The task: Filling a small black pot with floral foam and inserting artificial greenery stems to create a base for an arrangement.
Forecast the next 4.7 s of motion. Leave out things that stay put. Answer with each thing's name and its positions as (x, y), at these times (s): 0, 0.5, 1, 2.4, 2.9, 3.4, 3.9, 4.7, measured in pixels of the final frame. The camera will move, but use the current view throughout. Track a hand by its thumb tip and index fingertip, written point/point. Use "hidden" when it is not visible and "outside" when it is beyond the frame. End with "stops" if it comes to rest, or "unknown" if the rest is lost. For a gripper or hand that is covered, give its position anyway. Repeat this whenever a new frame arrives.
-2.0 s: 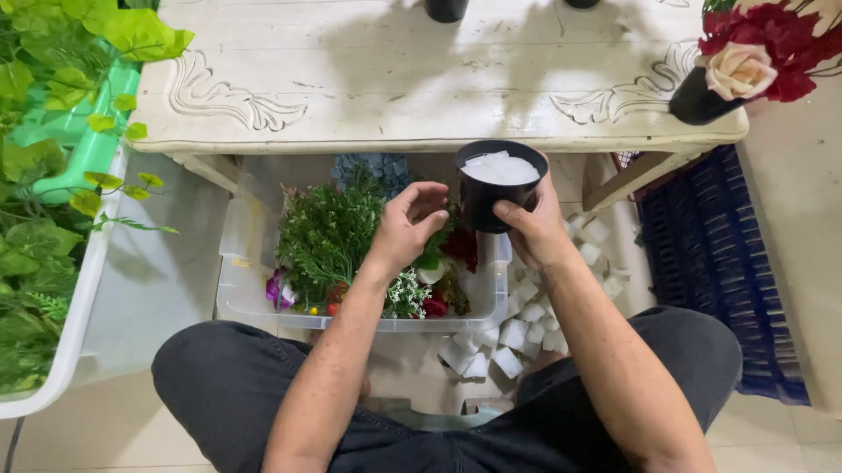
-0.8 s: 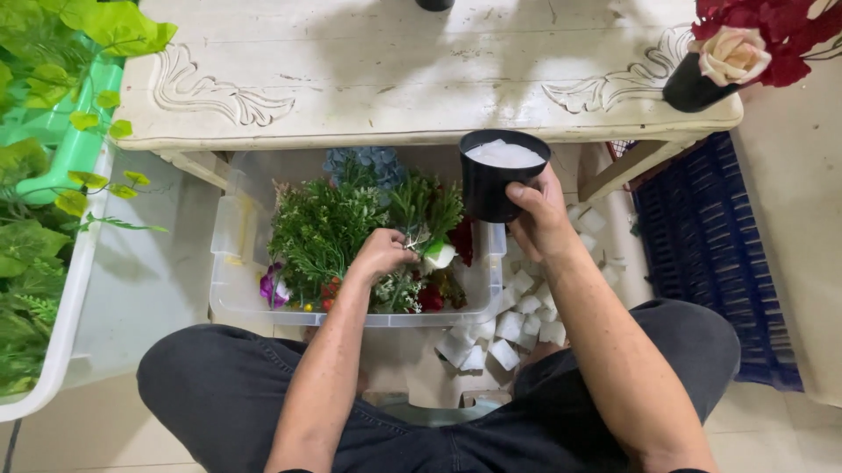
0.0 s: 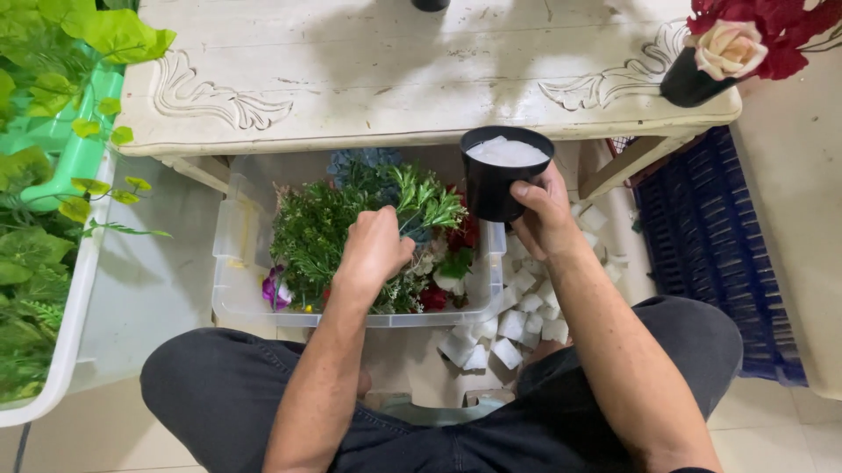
small black pot filled with white foam: (505, 172) (548, 159) (543, 164) (497, 228) (496, 247) (414, 180) (465, 198) (476, 199)
greenery stem with tiny white flowers: (424, 204) (406, 138) (384, 133) (424, 129) (418, 130) (313, 78) (374, 81) (405, 25)
red artificial flower bunch: (463, 230) (505, 104) hidden (568, 181) (588, 181) (498, 164) (430, 302) (430, 302)
left hand: (404, 246)/(389, 220) (353, 198)/(369, 221) (337, 201)/(357, 211) (459, 235)/(431, 206) (463, 255)/(432, 212) (379, 185)/(357, 163) (443, 203)/(400, 170) (381, 149)/(356, 127)
right hand: (514, 183)/(514, 134) (554, 184)/(553, 120) (553, 145)/(558, 144) (534, 211)/(553, 197) (559, 195)/(574, 198) (514, 172)/(525, 178) (448, 271)/(480, 176) (446, 238)/(495, 168)

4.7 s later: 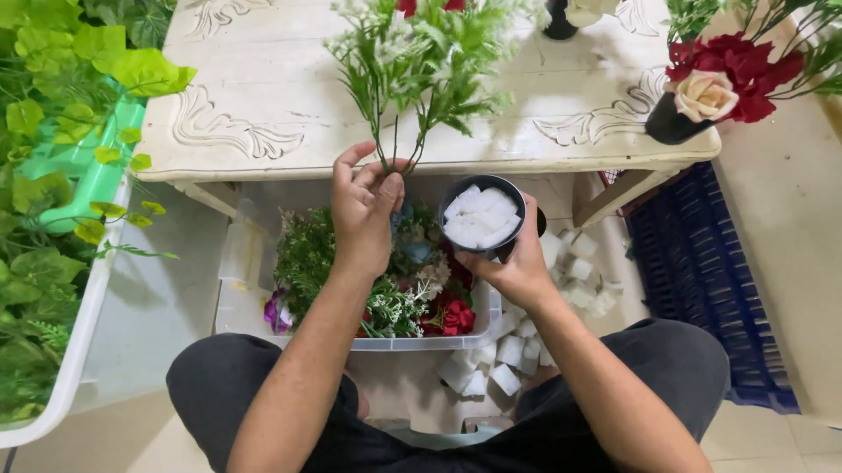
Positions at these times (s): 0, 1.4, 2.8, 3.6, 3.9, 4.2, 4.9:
small black pot filled with white foam: (482, 218) (470, 227) (451, 251) (441, 267) stops
greenery stem with tiny white flowers: (418, 63) (299, 98) (372, 98) (429, 94) (437, 97) (445, 102) (451, 101)
left hand: (395, 172)/(372, 151) (401, 177)/(370, 124) (420, 184)/(415, 161) (437, 186)/(436, 172) (441, 188)/(441, 173) (445, 192)/(446, 179) (448, 196)/(450, 184)
right hand: (453, 254)/(499, 191) (436, 260)/(492, 199) (419, 286)/(472, 225) (417, 293)/(445, 238) (416, 292)/(445, 239) (414, 299)/(438, 244) (419, 293)/(441, 246)

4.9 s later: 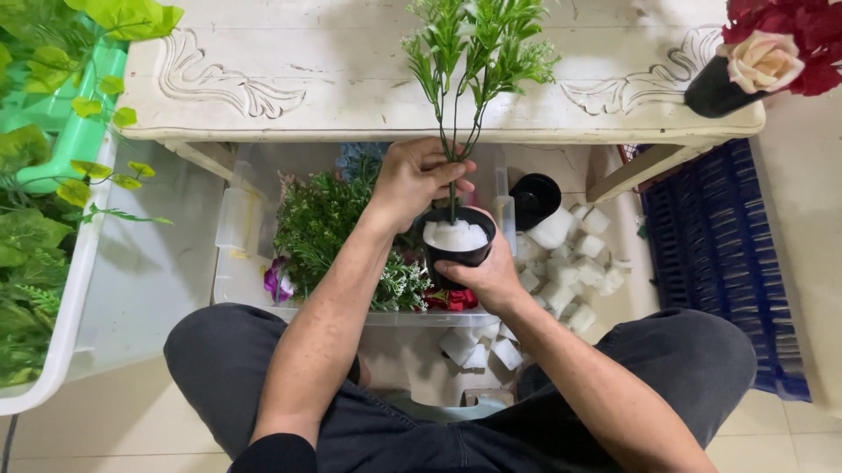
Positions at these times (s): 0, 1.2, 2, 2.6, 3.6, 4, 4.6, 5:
small black pot filled with white foam: (457, 243) (469, 231) (466, 232) (461, 231) (457, 232) (460, 230) stops
greenery stem with tiny white flowers: (474, 55) (492, 67) (491, 84) (486, 84) (480, 71) (483, 66) (486, 60) (490, 56)
left hand: (464, 165)/(467, 152) (480, 187)/(477, 173) (479, 180)/(478, 167) (473, 178)/(471, 166) (467, 187)/(465, 155) (470, 187)/(464, 163) (469, 185)/(466, 171) (473, 180)/(469, 167)
right hand: (428, 269)/(453, 219) (434, 253)/(462, 208) (434, 251)/(460, 211) (425, 259)/(455, 210) (428, 262)/(455, 218) (435, 261)/(462, 206) (434, 265)/(461, 208) (440, 259)/(467, 203)

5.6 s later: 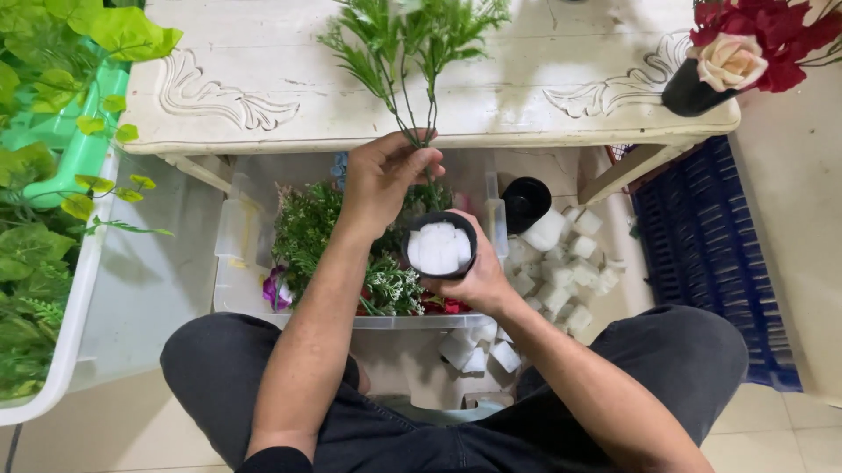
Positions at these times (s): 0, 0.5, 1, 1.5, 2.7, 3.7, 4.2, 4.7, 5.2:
small black pot filled with white foam: (439, 248) (466, 219) (465, 217) (456, 224) (452, 232) (452, 231) (455, 228) stops
greenery stem with tiny white flowers: (410, 39) (399, 49) (392, 47) (390, 47) (447, 71) (461, 75) (468, 80) stops
left hand: (429, 151)/(431, 134) (437, 157)/(437, 139) (427, 152)/(427, 136) (422, 150)/(424, 135) (443, 173)/(448, 164) (448, 181)/(456, 174) (454, 184)/(460, 176) (458, 186)/(463, 180) (457, 182)/(459, 172)
right hand: (423, 287)/(443, 214) (428, 254)/(482, 188) (424, 251)/(489, 186) (416, 257)/(478, 198) (409, 257)/(466, 204) (411, 257)/(466, 206) (414, 251)/(469, 202) stops

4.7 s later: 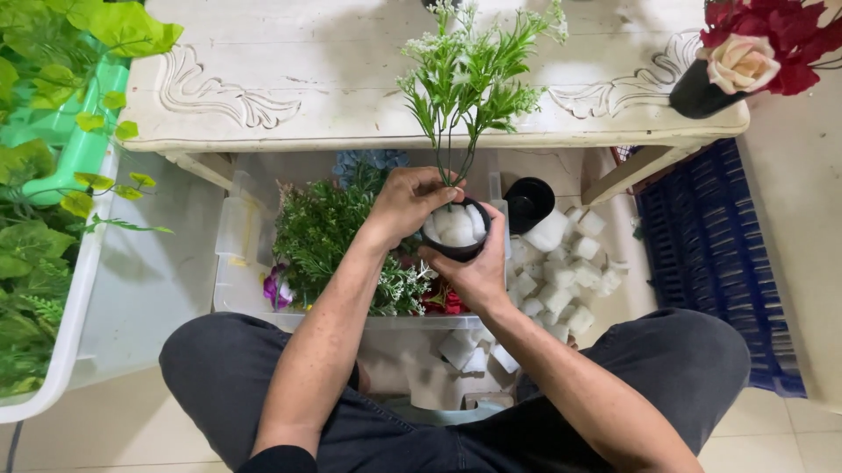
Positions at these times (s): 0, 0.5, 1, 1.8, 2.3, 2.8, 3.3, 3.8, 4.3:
small black pot filled with white foam: (454, 229) (455, 226) (454, 224) (456, 219) (457, 218) (410, 197) (401, 197) (387, 193) (391, 196)
greenery stem with tiny white flowers: (474, 81) (471, 80) (469, 83) (457, 74) (471, 73) (366, 63) (360, 76) (335, 84) (345, 91)
greenery stem with tiny white flowers: (401, 285) (401, 285) (401, 285) (401, 285) (401, 285) (401, 285) (401, 285) (428, 254) (455, 266)
left hand: (458, 187)/(463, 181) (457, 183)/(459, 172) (454, 184)/(455, 171) (456, 182)/(454, 167) (460, 189)/(454, 166) (419, 176)/(417, 166) (391, 167)/(381, 159) (374, 164)/(373, 159) (377, 167)/(377, 166)
right hand: (414, 253)/(470, 204) (415, 255)/(473, 199) (415, 254)/(469, 194) (416, 249)/(474, 190) (419, 247)/(480, 183) (452, 248)/(461, 172) (409, 281)/(400, 272) (441, 238)/(442, 235) (397, 292)/(380, 258)

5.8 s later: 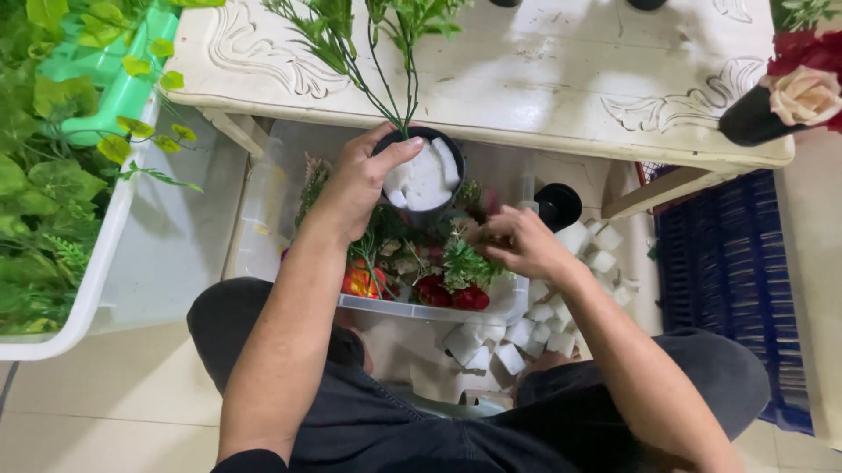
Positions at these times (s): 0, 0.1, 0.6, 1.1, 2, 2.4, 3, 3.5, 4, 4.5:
small black pot filled with white foam: (421, 176) (420, 179) (401, 172) (438, 199) (501, 225) (504, 235) (508, 242) (523, 257) stops
greenery stem with tiny white flowers: (368, 33) (372, 26) (342, 15) (396, 41) (480, 81) (491, 90) (495, 93) (495, 102) (488, 106) (482, 108)
greenery stem with tiny white flowers: (467, 260) (472, 260) (506, 169) (590, 95) (689, 100) (695, 106) (682, 102) (660, 99) (613, 100) (597, 101)
left hand: (400, 144)/(399, 136) (416, 148)/(414, 138) (398, 140)/(374, 126) (425, 168)/(422, 165) (488, 223)/(499, 183) (488, 208)/(506, 199) (486, 215)/(490, 201) (517, 237)/(504, 203) stops
right hand: (478, 251)/(483, 250) (488, 251)/(508, 262) (585, 236)/(575, 231) (551, 211)/(562, 195) (591, 177)/(607, 156) (593, 173)/(610, 155) (592, 166)/(605, 150) (591, 159)/(603, 142) (559, 169)/(566, 147) (548, 173)/(552, 150)

